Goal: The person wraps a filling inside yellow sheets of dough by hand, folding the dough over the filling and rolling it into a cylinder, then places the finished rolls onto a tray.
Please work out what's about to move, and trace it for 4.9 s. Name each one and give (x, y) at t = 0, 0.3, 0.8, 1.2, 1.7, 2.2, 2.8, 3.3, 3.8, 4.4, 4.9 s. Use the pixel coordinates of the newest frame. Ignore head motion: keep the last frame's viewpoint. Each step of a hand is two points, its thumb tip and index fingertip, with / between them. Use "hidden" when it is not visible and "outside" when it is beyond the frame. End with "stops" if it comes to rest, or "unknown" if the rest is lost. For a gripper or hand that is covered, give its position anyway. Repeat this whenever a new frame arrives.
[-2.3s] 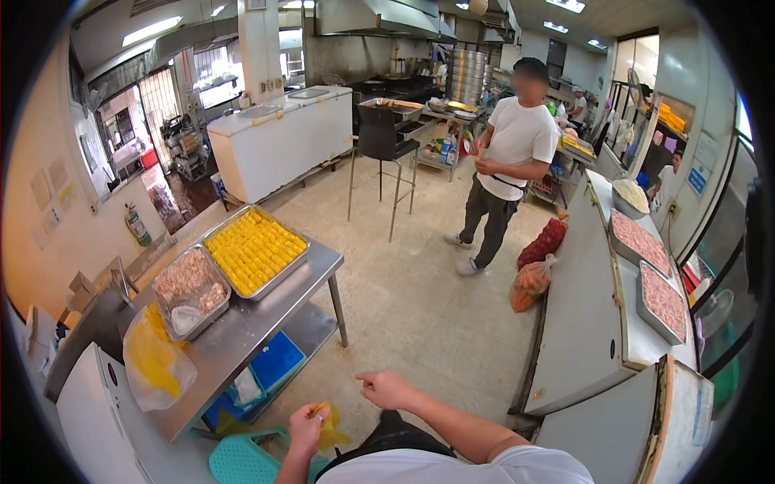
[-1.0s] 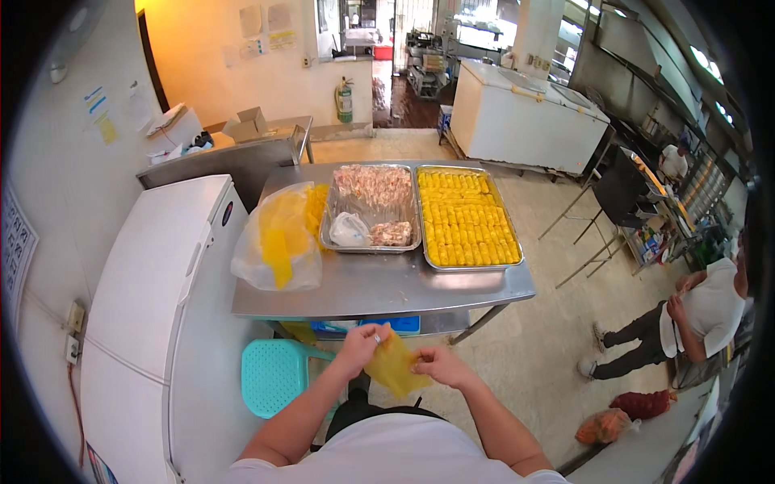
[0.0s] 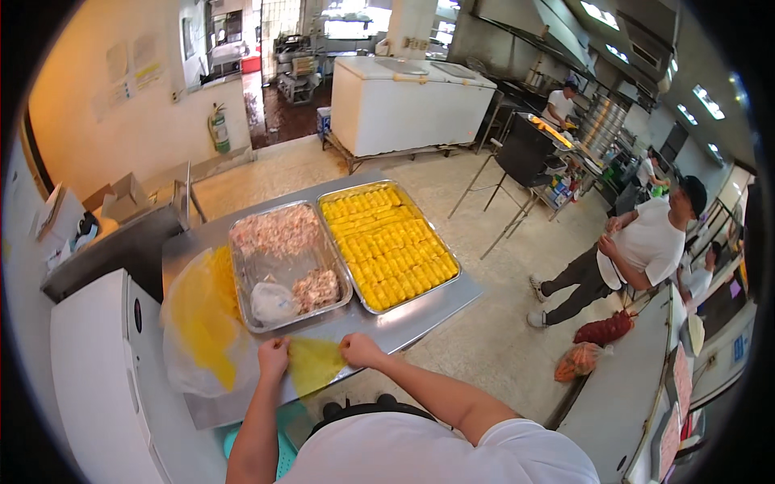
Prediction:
triangular yellow dough sheet: (312, 363) (317, 360) (311, 357) (309, 358) (310, 355) (295, 356) (295, 356) (295, 356) (295, 356) (309, 352) (299, 353)
lump of minced meat filling: hidden hidden hidden hidden hidden hidden hidden hidden (307, 289) (326, 304) (340, 320)
left hand: (290, 342)/(286, 343) (292, 342)/(290, 344) (288, 340)/(283, 338) (285, 334)/(281, 331) (296, 355)/(293, 344) (305, 375)/(295, 359) (306, 379)/(297, 367) (307, 380)/(298, 368) (304, 378)/(301, 362) (308, 368)/(310, 362) (293, 350)/(294, 357)
right hand: (343, 350)/(343, 349) (342, 349)/(340, 349) (347, 346)/(350, 348) (351, 341)/(354, 343) (359, 337)/(362, 338) (335, 349)/(333, 345) (313, 291)/(310, 291) (311, 309)/(314, 305) (314, 296)/(316, 299) (328, 289)/(322, 293) (342, 304)/(335, 310)

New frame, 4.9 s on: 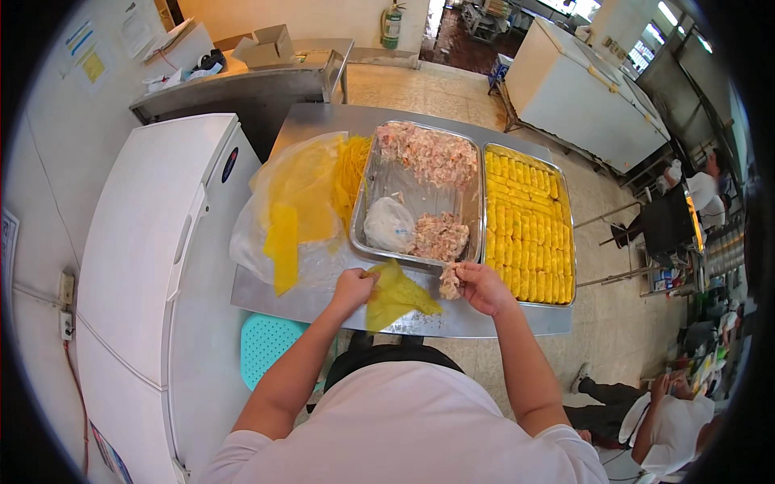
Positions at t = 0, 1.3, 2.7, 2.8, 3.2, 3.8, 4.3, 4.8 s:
triangular yellow dough sheet: (396, 296) (372, 300) stops
lump of minced meat filling: (451, 282) (387, 294) (386, 302) stops
small pinch of minced meat filling: hidden hidden (417, 251) (416, 250) (425, 254) (407, 277) (392, 295) hidden
left hand: (380, 278)/(376, 284) (365, 314)/(365, 293) stops
right hand: (460, 267)/(449, 268) (388, 292)/(391, 294) (424, 252)/(416, 249) (425, 255)/(414, 254) (426, 254)/(417, 254) (386, 307)/(387, 306) (397, 297)/(392, 289) (402, 303)/(399, 299)

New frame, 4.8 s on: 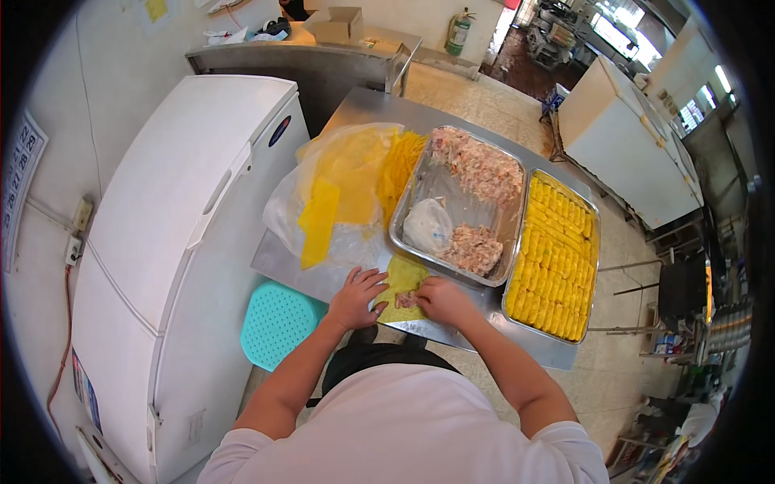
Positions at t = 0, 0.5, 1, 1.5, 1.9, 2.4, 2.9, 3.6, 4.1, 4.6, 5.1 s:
triangular yellow dough sheet: (403, 292) (403, 292) (403, 292) (414, 298) (402, 310) (390, 310) (397, 305) (390, 303) (402, 302) (394, 303) (387, 307)
strip of yellow dough: (318, 223) (318, 223) (318, 223) (318, 223) (318, 223) (318, 223) (318, 223) (259, 210) (390, 215) (377, 225) (377, 225)
left hand: (384, 306)/(388, 287) (386, 305)/(390, 287) (385, 303)/(387, 288) (389, 306)/(381, 301) (379, 310)/(373, 298) (374, 312)/(367, 308) (352, 300)/(341, 286) (277, 216)/(276, 215) (396, 193)/(402, 198) (366, 239)/(363, 238) (383, 309)/(373, 306)
right hand: (422, 305)/(420, 300) (418, 299)/(419, 296) (501, 231)/(506, 228) (444, 305)/(447, 306) (429, 310)/(427, 303) (416, 309)/(415, 305) (429, 276)/(432, 276) (437, 277)/(439, 276) (437, 283)/(438, 282) (434, 283)/(434, 273) (419, 284)/(421, 270)

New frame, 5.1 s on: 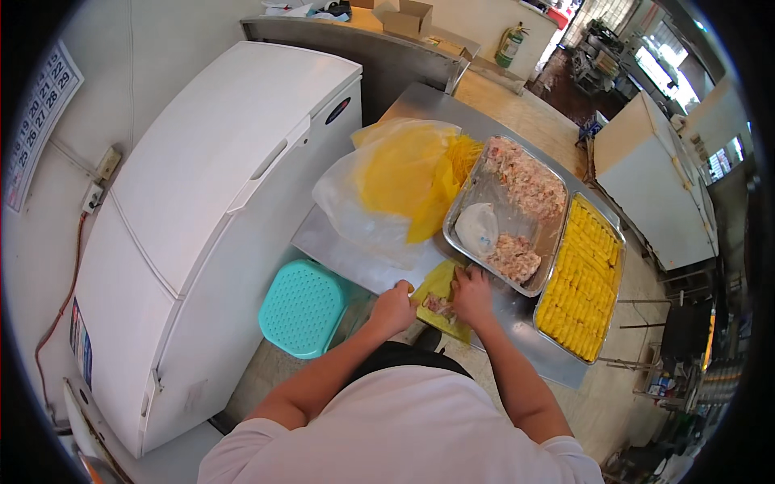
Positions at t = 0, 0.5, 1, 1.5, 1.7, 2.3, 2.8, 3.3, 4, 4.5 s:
triangular yellow dough sheet: (438, 300) (443, 304) (453, 308) (452, 305) (451, 306) (446, 297) (446, 303) (450, 302) (442, 309) (450, 299)
left hand: (416, 303)/(406, 299) (424, 301)/(420, 298) (436, 326)/(445, 316) (439, 306)/(450, 296) (435, 312)/(444, 299) (434, 296)/(450, 289) (430, 305)/(446, 298) (420, 317)/(438, 305) (413, 321)/(428, 316) (435, 310)/(438, 307)
right hand: (455, 284)/(458, 271) (456, 280)/(458, 268) (466, 280)/(468, 272) (461, 329)/(469, 328) (466, 329)/(467, 331) (439, 317)/(442, 312) (449, 337)/(457, 308) (443, 324)/(447, 311) (439, 333)/(443, 316) (443, 315)/(448, 309)

